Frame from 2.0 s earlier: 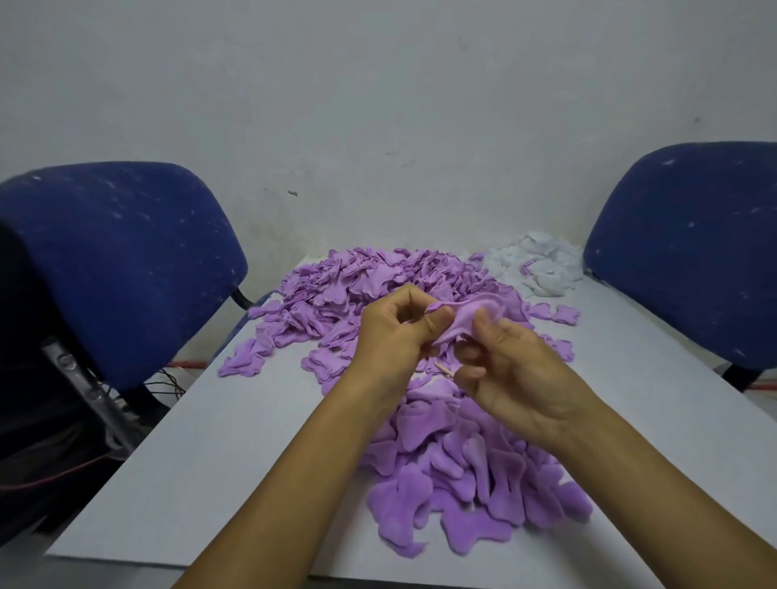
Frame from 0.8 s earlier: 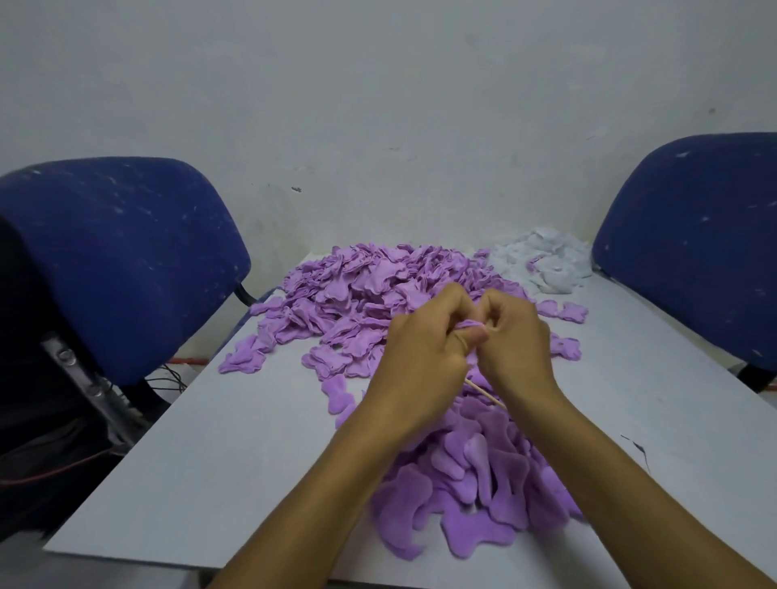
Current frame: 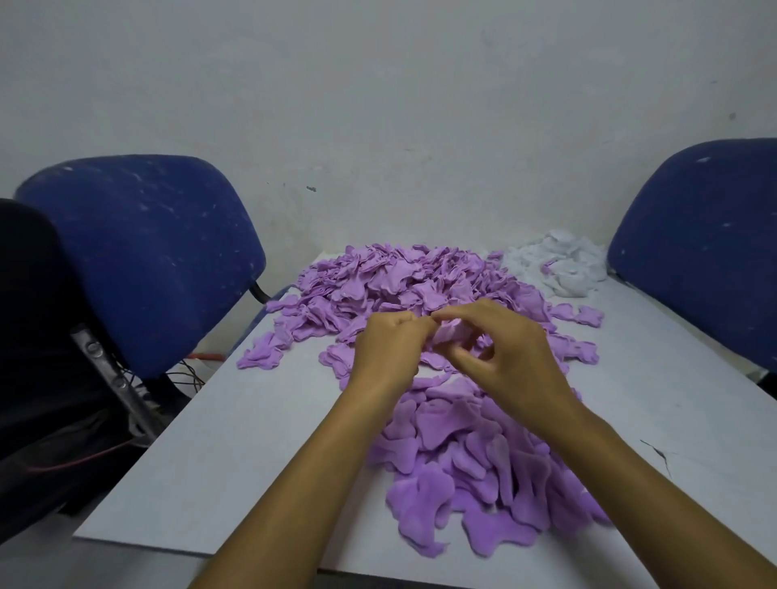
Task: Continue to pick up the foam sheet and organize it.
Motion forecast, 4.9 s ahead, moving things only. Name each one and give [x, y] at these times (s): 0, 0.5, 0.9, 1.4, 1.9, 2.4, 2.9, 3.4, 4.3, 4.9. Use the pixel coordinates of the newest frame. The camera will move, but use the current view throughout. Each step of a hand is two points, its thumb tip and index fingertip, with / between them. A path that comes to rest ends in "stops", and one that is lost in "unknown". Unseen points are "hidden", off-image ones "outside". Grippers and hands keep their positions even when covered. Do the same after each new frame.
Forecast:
purple bone-shaped foam piece: [449, 332] [463, 311] [450, 316] [449, 316] [480, 328] [469, 306] [472, 335] [470, 328] [473, 329] [475, 325]
left hand: [436, 321]/[425, 343] [455, 313]/[457, 313] [429, 307]/[429, 311] [443, 308]/[442, 322] [481, 315]/[483, 306] [460, 310]/[449, 309] [477, 350]/[490, 348] [476, 333]/[475, 343] [478, 326]/[494, 343] [478, 315]/[481, 341]
right hand: [441, 345]/[434, 314] [452, 328]/[456, 327] [476, 303]/[449, 335] [452, 328]/[468, 343] [484, 335]/[505, 327] [466, 317]/[466, 306] [473, 334]/[478, 329] [467, 305]/[471, 309] [475, 298]/[479, 301] [480, 293]/[483, 297]

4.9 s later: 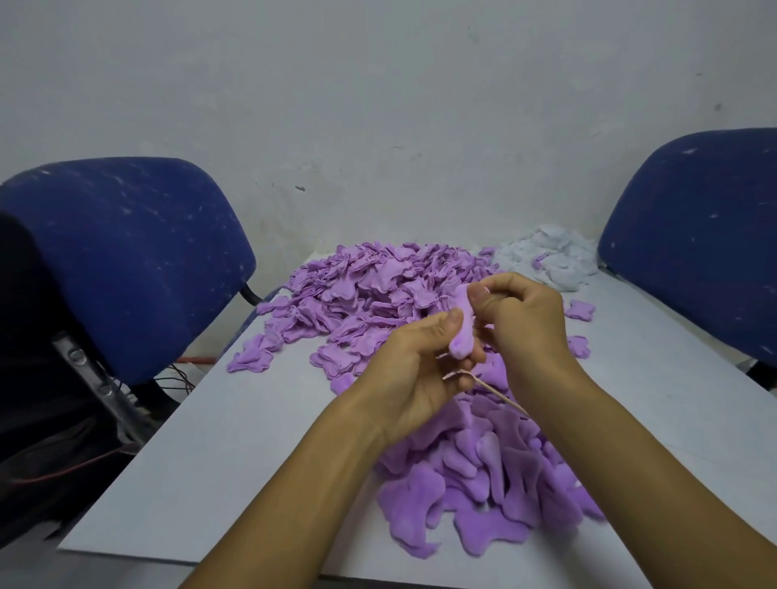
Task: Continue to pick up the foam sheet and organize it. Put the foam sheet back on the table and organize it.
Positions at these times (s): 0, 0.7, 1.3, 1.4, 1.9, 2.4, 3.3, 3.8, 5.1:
purple bone-shaped foam piece: [463, 322] [458, 319] [462, 319] [438, 304] [437, 320] [438, 317] [442, 330] [443, 328] [434, 325]
left hand: [464, 312]/[467, 339] [458, 311]/[473, 329] [462, 297]/[472, 340] [454, 317]/[440, 328] [435, 333]/[438, 314] [420, 315]/[422, 320] [443, 356]/[449, 341] [447, 322]/[469, 325] [424, 327]/[430, 322]
right hand: [468, 289]/[470, 293] [455, 294]/[458, 299] [468, 289]/[472, 297] [458, 292]/[468, 301] [446, 314]/[440, 312] [457, 310]/[457, 308] [439, 335]/[454, 318] [440, 309]/[434, 324] [441, 328]/[444, 321]

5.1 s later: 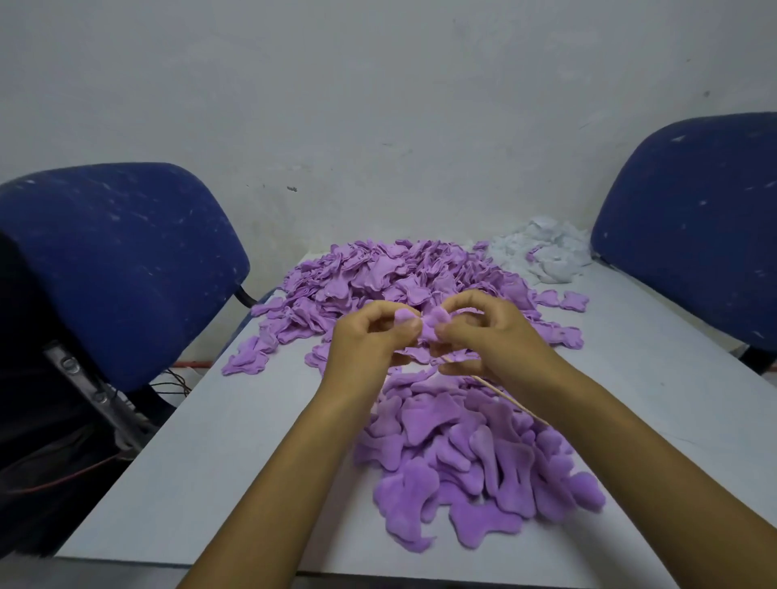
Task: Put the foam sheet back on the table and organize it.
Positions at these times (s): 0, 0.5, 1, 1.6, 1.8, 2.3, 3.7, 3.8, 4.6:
purple bone-shaped foam piece: [424, 322] [432, 398] stops
purple bone-shaped foam piece: hidden hidden [395, 346] [409, 314] [424, 312] [431, 327] [459, 316] [450, 300] [424, 322]
left hand: [414, 324]/[420, 318] [408, 350]/[409, 345] [375, 352]/[394, 345] [384, 318]/[389, 313] [415, 318]/[408, 322] [423, 323]/[428, 315] [459, 326]/[463, 320] [444, 287]/[447, 293] [413, 318]/[411, 308]
right hand: [431, 324]/[433, 317] [445, 344]/[442, 349] [406, 357]/[397, 354] [404, 329]/[403, 313] [426, 321]/[425, 321] [441, 325]/[430, 328] [466, 323]/[464, 325] [461, 301]/[460, 295] [417, 338]/[415, 302]

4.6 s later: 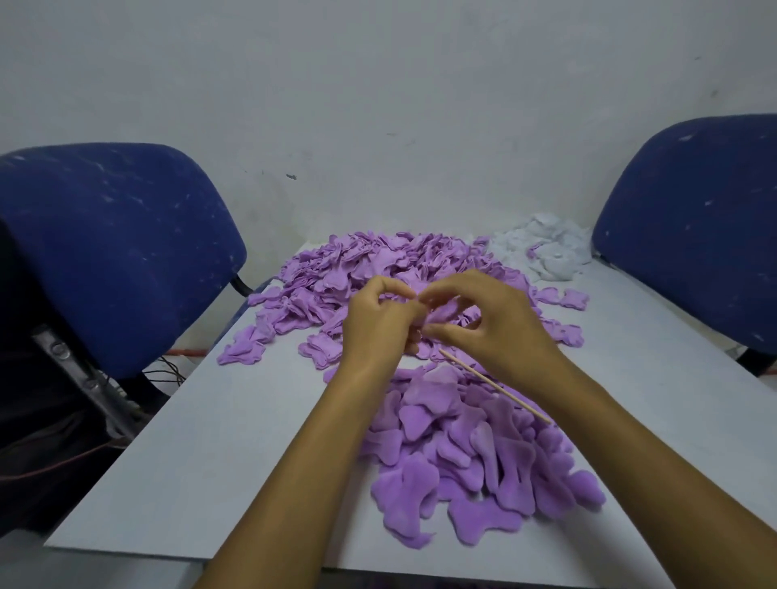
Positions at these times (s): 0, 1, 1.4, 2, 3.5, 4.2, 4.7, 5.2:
purple bone-shaped foam piece: [427, 316] [431, 306] [446, 309] [405, 298] [471, 313] [431, 303] [433, 304] [365, 347]
left hand: [417, 311]/[414, 301] [421, 298]/[416, 299] [447, 316]/[446, 320] [392, 293]/[393, 295] [467, 309]/[474, 340] [407, 295]/[411, 290] [402, 296]/[411, 296] [375, 304]/[391, 313]
right hand: [421, 332]/[420, 295] [443, 316]/[447, 317] [459, 311]/[463, 313] [417, 312]/[413, 294] [465, 279]/[465, 300] [441, 286]/[438, 291] [451, 287]/[452, 288] [473, 316]/[462, 313]

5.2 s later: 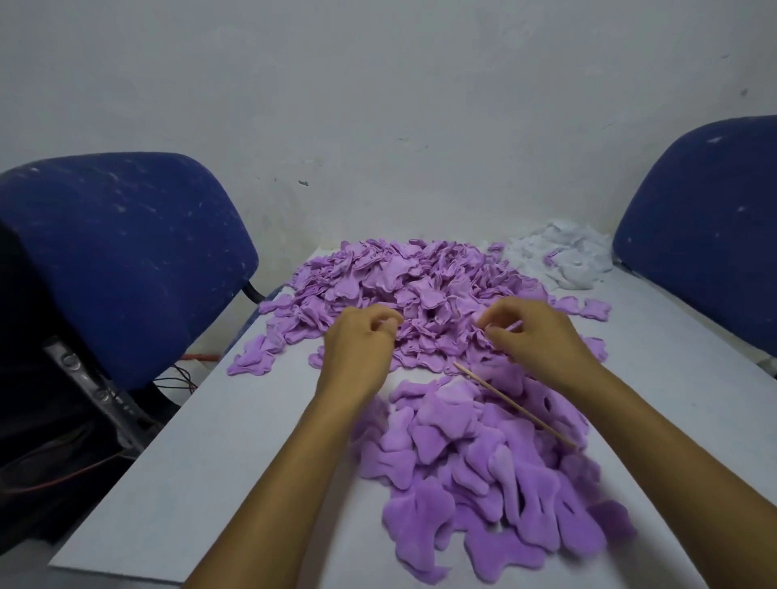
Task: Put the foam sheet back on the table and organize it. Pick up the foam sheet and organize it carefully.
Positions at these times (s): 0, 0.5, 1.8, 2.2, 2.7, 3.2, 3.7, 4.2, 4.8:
purple bone-shaped foam piece: [378, 361] [306, 405] stops
purple bone-shaped foam piece: hidden [444, 327] [446, 332] [453, 324] [475, 324] [458, 335] [457, 315] [457, 330] [495, 329]
left hand: [387, 317]/[404, 327] [431, 339]/[439, 312] [429, 318]/[432, 323] [443, 305]/[445, 317] [480, 332]/[481, 336] [437, 323]/[443, 333] [448, 322]/[444, 325] [447, 313]/[442, 324] [511, 330]/[502, 345]
right hand: [490, 330]/[478, 327] [472, 328]/[460, 328] [447, 334]/[433, 336] [463, 331]/[467, 344] [477, 334]/[494, 342] [440, 341]/[454, 324] [446, 326]/[446, 330] [468, 338]/[472, 345] [505, 322]/[508, 312]

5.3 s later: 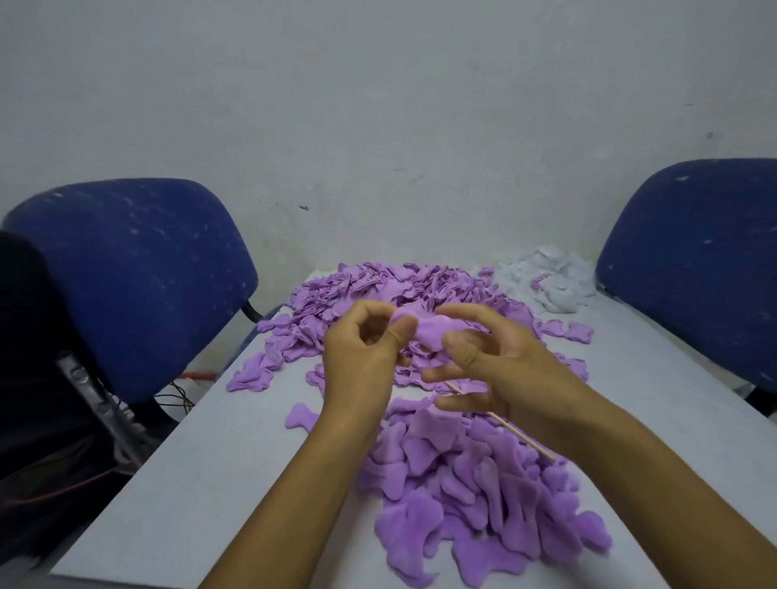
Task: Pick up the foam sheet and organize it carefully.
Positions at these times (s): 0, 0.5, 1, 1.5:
purple bone-shaped foam piece: [429, 328] [445, 343] [440, 359] [449, 344]
left hand: [409, 317]/[404, 318] [430, 312]/[424, 341] [443, 354]/[436, 349] [446, 354]/[434, 324]
right hand: [438, 341]/[430, 317] [459, 332]/[462, 343] [446, 342]/[451, 351] [458, 338]/[460, 345]

